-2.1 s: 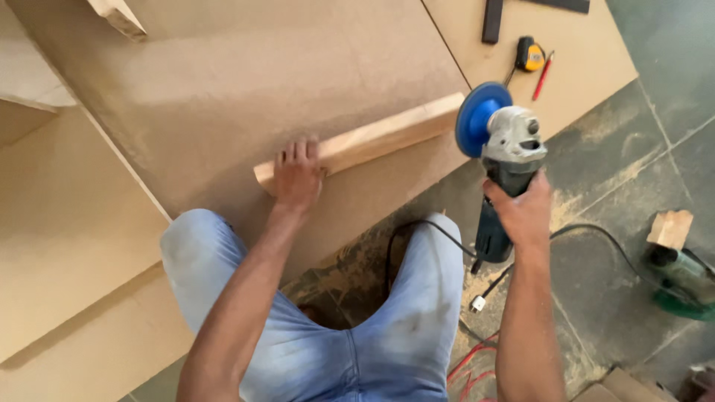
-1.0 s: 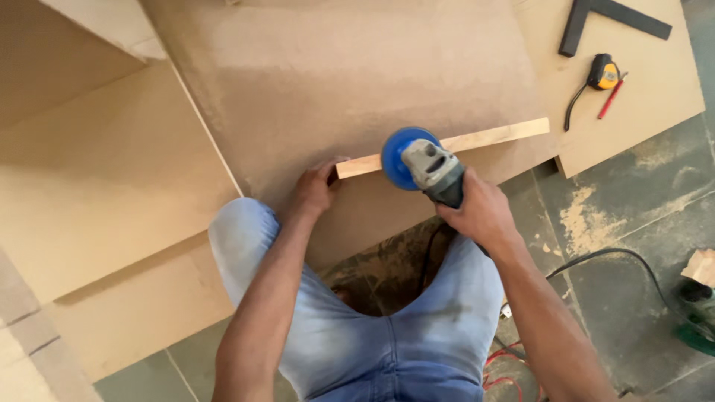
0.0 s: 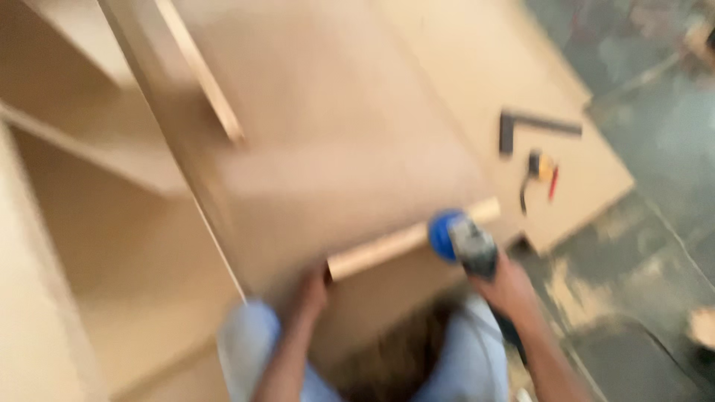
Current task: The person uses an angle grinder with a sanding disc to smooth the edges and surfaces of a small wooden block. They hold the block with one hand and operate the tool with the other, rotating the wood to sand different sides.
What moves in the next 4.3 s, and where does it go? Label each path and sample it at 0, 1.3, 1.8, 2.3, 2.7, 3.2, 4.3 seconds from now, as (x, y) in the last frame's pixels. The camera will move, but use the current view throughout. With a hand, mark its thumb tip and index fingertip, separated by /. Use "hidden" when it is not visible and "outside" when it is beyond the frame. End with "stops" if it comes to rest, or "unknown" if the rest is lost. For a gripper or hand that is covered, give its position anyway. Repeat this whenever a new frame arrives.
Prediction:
light wooden block: (413, 238) (410, 145) (405, 142) (424, 137) (412, 139) (414, 140) (394, 142)
angle grinder with sanding disc: (477, 255) (411, 182) (511, 163) (434, 183) (486, 164) (502, 168) (502, 165)
left hand: (325, 259)/(329, 249) (315, 182)/(318, 163) (313, 181)/(316, 159) (343, 175)/(339, 146) (336, 170)/(333, 156) (346, 175)/(339, 149) (355, 167)/(344, 154)
right hand: (471, 276)/(490, 250) (408, 204)/(428, 178) (495, 180)/(520, 155) (430, 208)/(451, 183) (476, 190)/(503, 170) (493, 190)/(520, 169) (490, 188)/(517, 170)

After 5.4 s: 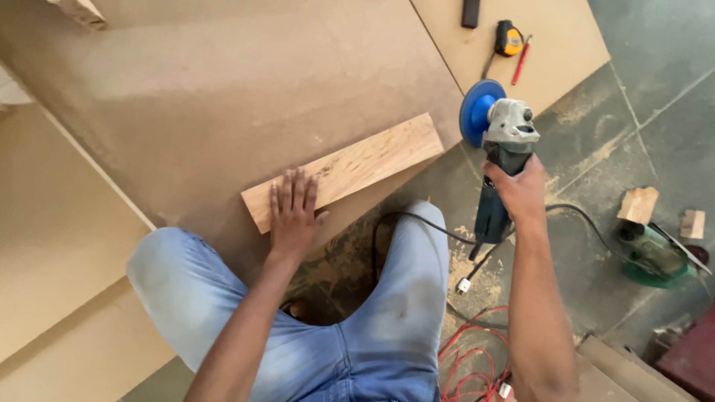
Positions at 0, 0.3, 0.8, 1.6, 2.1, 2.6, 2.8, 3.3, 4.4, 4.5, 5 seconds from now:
light wooden block: (343, 171) (341, 165) (345, 156) (371, 144) (344, 115) (333, 125) (333, 126) (334, 124) (339, 111) (340, 108) (329, 108)
angle grinder with sanding disc: (506, 156) (488, 166) (482, 184) (529, 239) (501, 230) (487, 224) (485, 225) (480, 222) (475, 223) stops
left hand: (326, 215)/(312, 179) (320, 199)/(309, 163) (292, 201)/(266, 152) (306, 209)/(298, 200) (304, 205)/(282, 196) (305, 199)/(303, 199) (304, 197)/(303, 197) (304, 196)/(304, 198) (293, 205)/(257, 187) (291, 203)/(272, 189) (282, 191)/(262, 187)
right hand: (487, 165)/(500, 152) (467, 178)/(479, 163) (499, 188)/(472, 169) (545, 252)/(519, 218) (519, 239)/(490, 207) (504, 233)/(474, 204) (502, 233)/(472, 204) (495, 230)/(466, 204) (487, 228)/(459, 206) stops

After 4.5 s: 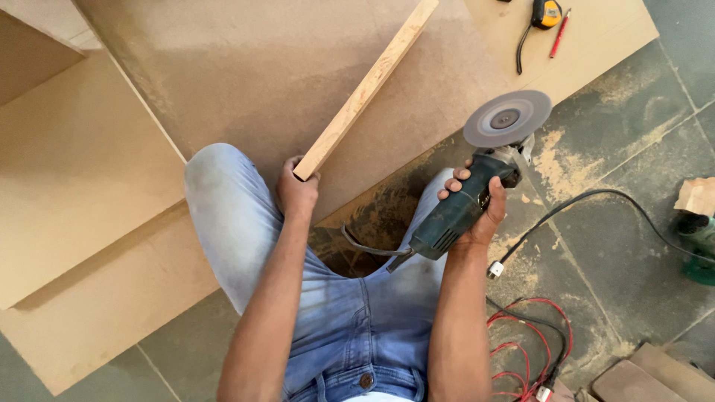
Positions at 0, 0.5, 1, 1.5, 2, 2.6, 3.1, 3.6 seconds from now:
light wooden block: (366, 87) (355, 78) (345, 86) (346, 88) (358, 86) (362, 91) (355, 87) (376, 97)
angle grinder with sanding disc: (487, 176) (488, 175) (485, 175) (481, 177) (474, 177) stops
left hand: (318, 173)/(302, 160) (310, 152)/(294, 150) (300, 151)/(298, 154) (299, 151)/(300, 156) (314, 158)/(297, 155) (313, 164)/(296, 152) (308, 156)/(304, 157) (321, 172)/(331, 145)
right hand: (499, 180)/(472, 164) (499, 180)/(474, 163) (497, 179)/(472, 164) (492, 180)/(468, 165) (483, 180)/(461, 166) stops

